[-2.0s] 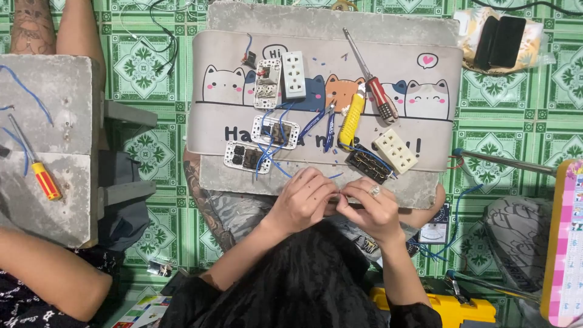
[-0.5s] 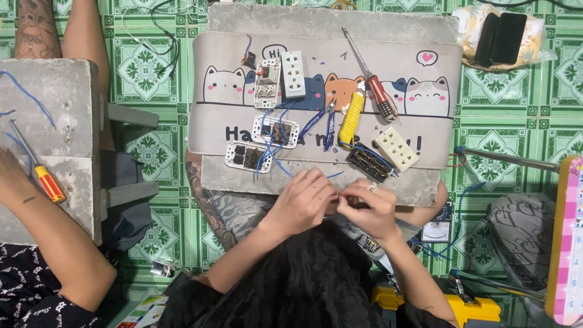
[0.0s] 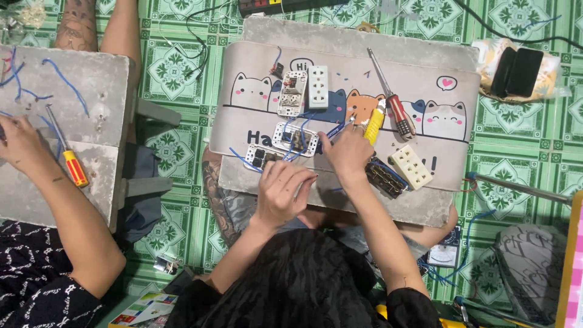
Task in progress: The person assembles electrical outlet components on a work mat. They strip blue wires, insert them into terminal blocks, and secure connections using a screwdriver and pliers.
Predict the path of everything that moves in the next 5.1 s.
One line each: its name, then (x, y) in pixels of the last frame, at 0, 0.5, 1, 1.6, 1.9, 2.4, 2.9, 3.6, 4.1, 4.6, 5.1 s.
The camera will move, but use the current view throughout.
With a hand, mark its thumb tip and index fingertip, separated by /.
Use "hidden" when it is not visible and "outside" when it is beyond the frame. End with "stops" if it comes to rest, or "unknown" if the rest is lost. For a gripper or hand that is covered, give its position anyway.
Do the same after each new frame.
blue-handled cutting pliers: (339, 130) (377, 159) (374, 204) (369, 204) (369, 204) (368, 206) (365, 211) (382, 203) (383, 206) (382, 207) (378, 207)
short blue wire: (250, 165) (288, 177) (328, 189) (327, 190) (327, 188) (294, 165) (286, 167) (337, 183) (344, 188) stops
left hand: (315, 173)/(315, 173) (321, 180)/(320, 180) (344, 201)/(341, 198) (344, 203)/(341, 200) (345, 200)/(342, 197) (345, 191)/(344, 193) (355, 207)/(346, 186) (352, 193)/(350, 192) (359, 201)/(356, 199) (358, 200)/(355, 199) (356, 196)/(354, 195)
right hand: (322, 133)/(350, 134) (373, 170)/(377, 144) (363, 208)/(362, 183) (360, 209)/(358, 189) (362, 208)/(361, 188) (358, 207)/(358, 189) (354, 215)/(356, 193) (367, 204)/(373, 181) (368, 209)/(370, 188) stops

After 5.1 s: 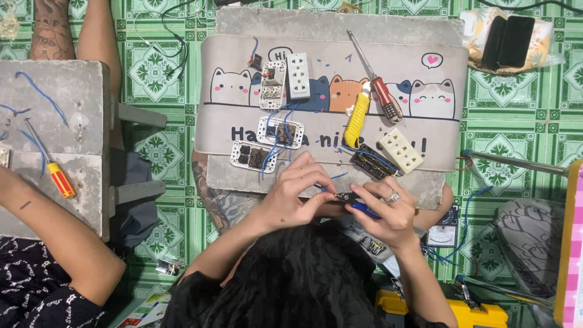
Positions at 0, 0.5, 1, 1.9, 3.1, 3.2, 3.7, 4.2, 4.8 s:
blue-handled cutting pliers: (360, 204) (354, 206) (352, 195) (336, 120) stops
black outlet base with brass contacts: (373, 163) (373, 163) (373, 163) (373, 163) (376, 163) (379, 163) (373, 166) (374, 168) (374, 175)
short blue wire: (322, 188) (273, 169) (275, 155) hidden (372, 168) (368, 166) (347, 170) (339, 168) (360, 181)
blue wire with black end piece: (373, 156) (373, 156) (373, 156) (373, 156) (373, 156) (373, 156) (360, 165) (373, 145) (373, 148)
left hand: (336, 195)/(334, 194) (336, 183)/(335, 185) (316, 166)/(319, 167) (377, 187)/(373, 186) (367, 140)/(368, 142) (362, 137)/(361, 140) (341, 144)/(342, 145) (323, 142)/(325, 145) (339, 159)/(340, 164)
right hand: (348, 205)/(349, 185) (342, 200)/(347, 186) (342, 195)/(342, 179) (406, 193)/(407, 191) (384, 181)/(401, 167) (385, 179)/(402, 168) (382, 180)/(389, 171) (398, 157)/(412, 147) (375, 195)/(394, 169)

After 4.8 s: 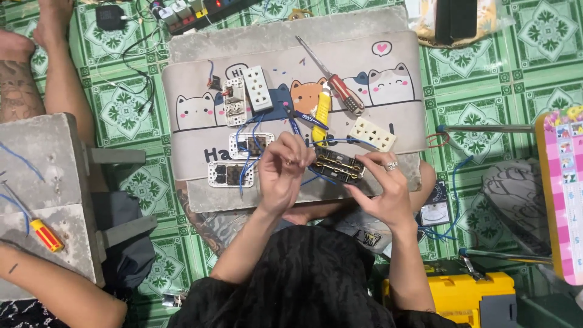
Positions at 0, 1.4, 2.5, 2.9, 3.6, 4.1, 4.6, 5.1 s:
black outlet base with brass contacts: (339, 167) (329, 178) (294, 181) (293, 184) (292, 181) (294, 181) (295, 180) (289, 178)
left hand: (290, 157)/(294, 162) (328, 185)/(325, 186) (294, 186)/(294, 189) (295, 189)/(292, 178) (299, 190)/(289, 172) (295, 191)/(291, 176) (296, 188)/(295, 179) (295, 183)/(289, 168)
right hand: (344, 185)/(355, 157) (335, 193)/(344, 169) (307, 192)/(305, 166) (308, 192)/(305, 168) (302, 188)/(303, 163) (304, 188)/(307, 163) (307, 187)/(306, 160) (301, 182)/(298, 177)

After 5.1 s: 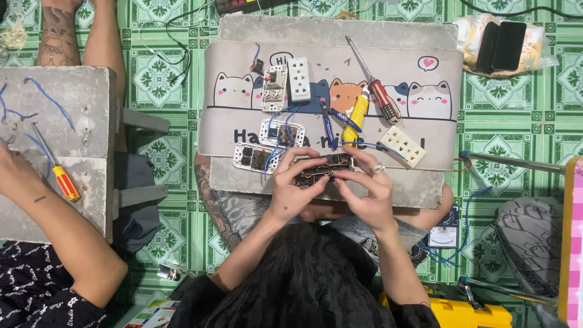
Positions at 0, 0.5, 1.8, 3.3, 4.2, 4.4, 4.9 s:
left hand: (329, 177)/(327, 160) (328, 177)/(325, 166) (328, 182)/(330, 168) (322, 178)/(327, 165) (325, 183)/(330, 176) (324, 181)/(329, 167) (325, 178)/(315, 159)
right hand: (334, 176)/(334, 171) (332, 177)/(333, 175) (335, 173)/(333, 174) (328, 175)/(328, 174) (332, 181)/(330, 159) (332, 180)/(330, 157) (333, 173)/(333, 175)

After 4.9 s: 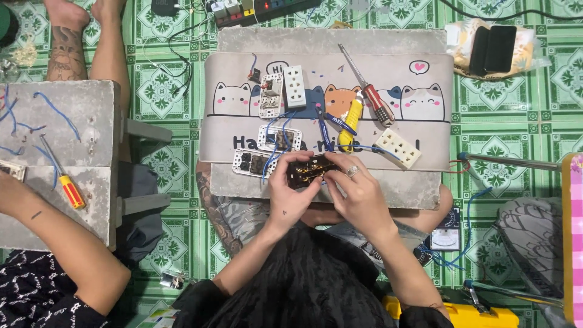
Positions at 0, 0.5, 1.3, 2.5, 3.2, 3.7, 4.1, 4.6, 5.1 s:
black outlet base with brass contacts: (312, 170) (309, 169) (318, 173) (318, 181) (323, 179) (322, 178) (320, 177) (315, 177) (306, 175)
left hand: (321, 179)/(309, 161) (318, 177)/(309, 160) (316, 186)/(318, 164) (322, 194)/(317, 165) (327, 187)/(320, 160) (327, 187)/(322, 162) (325, 185)/(318, 162) (322, 183)/(309, 164) (320, 186)/(298, 172)
right hand: (327, 174)/(327, 175) (323, 170)/(323, 165) (323, 186)/(324, 151) (326, 199)/(335, 158) (331, 188)/(335, 160) (331, 189)/(337, 164) (329, 188)/(336, 165) (330, 185)/(331, 156) (322, 178)/(322, 150)

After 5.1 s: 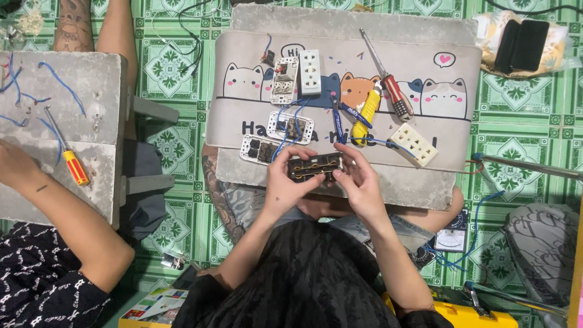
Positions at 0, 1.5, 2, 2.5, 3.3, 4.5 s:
black outlet base with brass contacts: (315, 168) (309, 139) (330, 164) (331, 158) (339, 217) (331, 206)
red-handled screwdriver: (388, 77) (393, 157) (354, 160) (351, 186) (362, 187) (330, 219)
short blue wire: hidden (318, 167) (337, 196) (325, 204) (305, 218) (289, 226)
left hand: (329, 180)/(308, 165) (315, 144)/(305, 121) (334, 175)/(335, 147) (331, 171)/(333, 141) (330, 226)/(352, 210) (323, 203)/(343, 199)
right hand: (331, 171)/(334, 143) (402, 183)/(398, 165) (356, 183)/(353, 170) (349, 199)/(344, 178) (387, 167)/(379, 176) (348, 206)/(345, 201)

